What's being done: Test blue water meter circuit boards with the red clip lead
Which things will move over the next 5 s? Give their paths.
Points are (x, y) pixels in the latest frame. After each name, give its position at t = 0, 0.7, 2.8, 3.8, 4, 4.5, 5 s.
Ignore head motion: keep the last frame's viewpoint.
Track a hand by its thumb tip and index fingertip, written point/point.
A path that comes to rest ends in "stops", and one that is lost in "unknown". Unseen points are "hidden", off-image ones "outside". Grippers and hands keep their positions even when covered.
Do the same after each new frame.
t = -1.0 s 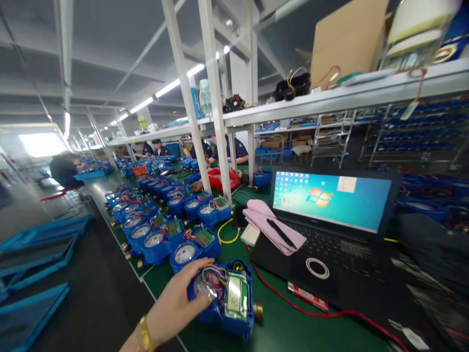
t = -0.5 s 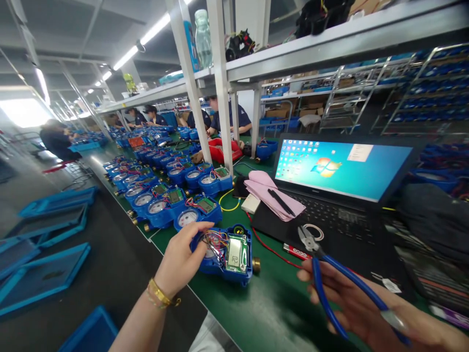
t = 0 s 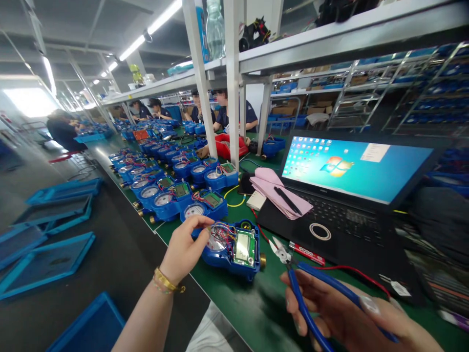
blue water meter with exposed circuit board: (232, 248) (235, 248) (268, 252) stops
blue water meter with exposed circuit board: (204, 208) (204, 208) (199, 218) (175, 240) stops
blue-handled cutting pliers: (300, 279) (222, 295) (234, 282) (208, 283) (200, 280) (191, 257) (189, 251)
left hand: (206, 230)/(212, 225) (207, 230)/(208, 236) (205, 231)/(194, 215) (191, 223)/(190, 227) (190, 222)/(189, 225) (189, 225)/(189, 228) (189, 225)/(190, 231)
right hand: (360, 300)/(288, 279) (224, 297)/(208, 299) (233, 291)/(223, 284) (203, 289)/(199, 287) (195, 276)/(191, 276) (195, 251)/(182, 255) (194, 246)/(180, 247)

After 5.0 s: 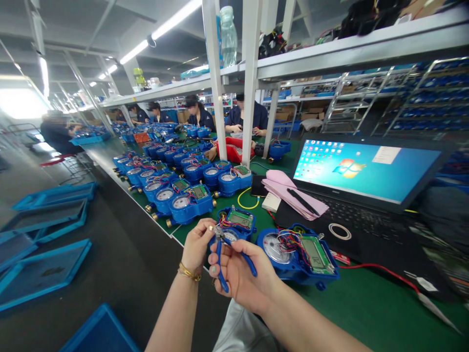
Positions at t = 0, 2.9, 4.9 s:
blue water meter with exposed circuit board: (297, 253) (297, 253) (277, 247)
blue-handled cutting pliers: (226, 251) (245, 186) (256, 206)
left hand: (216, 226)/(215, 232) (231, 166)/(227, 170) (288, 257)/(284, 216)
right hand: (231, 246)/(216, 248) (241, 179)/(240, 185) (465, 285)/outside

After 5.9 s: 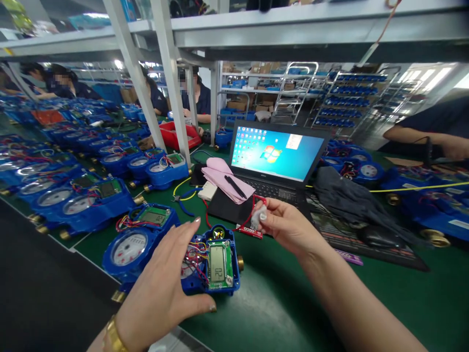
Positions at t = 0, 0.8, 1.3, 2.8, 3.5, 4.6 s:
blue water meter with exposed circuit board: (205, 266) (213, 268) stops
red clip lead: (249, 213) (229, 237) (226, 236) (221, 236) stops
left hand: (205, 292)/(196, 226) (225, 301)/(209, 240) (223, 296)/(209, 240) (216, 288)/(209, 239) stops
right hand: (257, 216)/(255, 213) (220, 279)/(214, 276) (219, 278)/(213, 275) (220, 278)/(213, 280) stops

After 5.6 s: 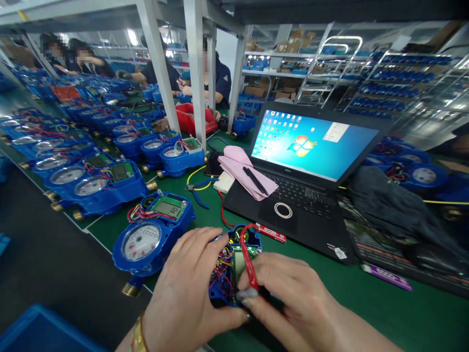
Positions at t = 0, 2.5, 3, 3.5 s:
blue water meter with exposed circuit board: (230, 271) (276, 267) (274, 290) (393, 336)
red clip lead: (244, 240) (271, 228) stops
left hand: (235, 301)/(231, 243) (320, 299)/(340, 254) (252, 314)/(259, 247) (290, 307)/(281, 245)

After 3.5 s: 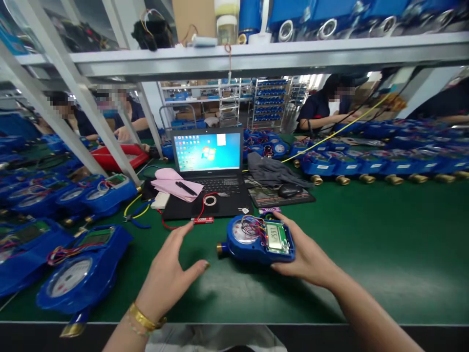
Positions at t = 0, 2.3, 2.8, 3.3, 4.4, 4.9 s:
blue water meter with exposed circuit board: (84, 266) (98, 265) (140, 276) (151, 274) (144, 275) (144, 269)
left hand: (200, 255)/(190, 223) (104, 274)/(83, 268) (130, 305)/(129, 261) (142, 304)/(143, 251) (126, 292)/(122, 259) (130, 280)/(131, 252)

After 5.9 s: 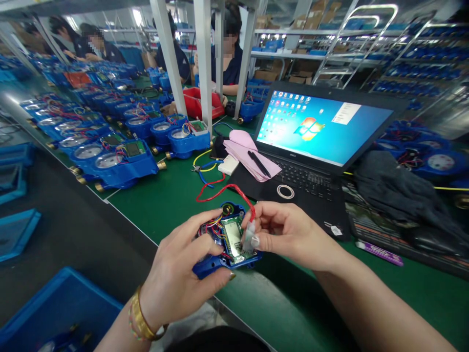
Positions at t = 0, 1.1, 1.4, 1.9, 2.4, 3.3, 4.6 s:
red clip lead: (233, 188) (234, 200) (234, 201) (232, 203) (231, 206) (233, 201) (229, 205)
right hand: (245, 246)/(247, 233) (239, 252)/(244, 253) (238, 254)/(244, 256) (240, 253)/(242, 256) (243, 255)/(245, 259) (242, 252)/(245, 252) (244, 258)/(245, 260)

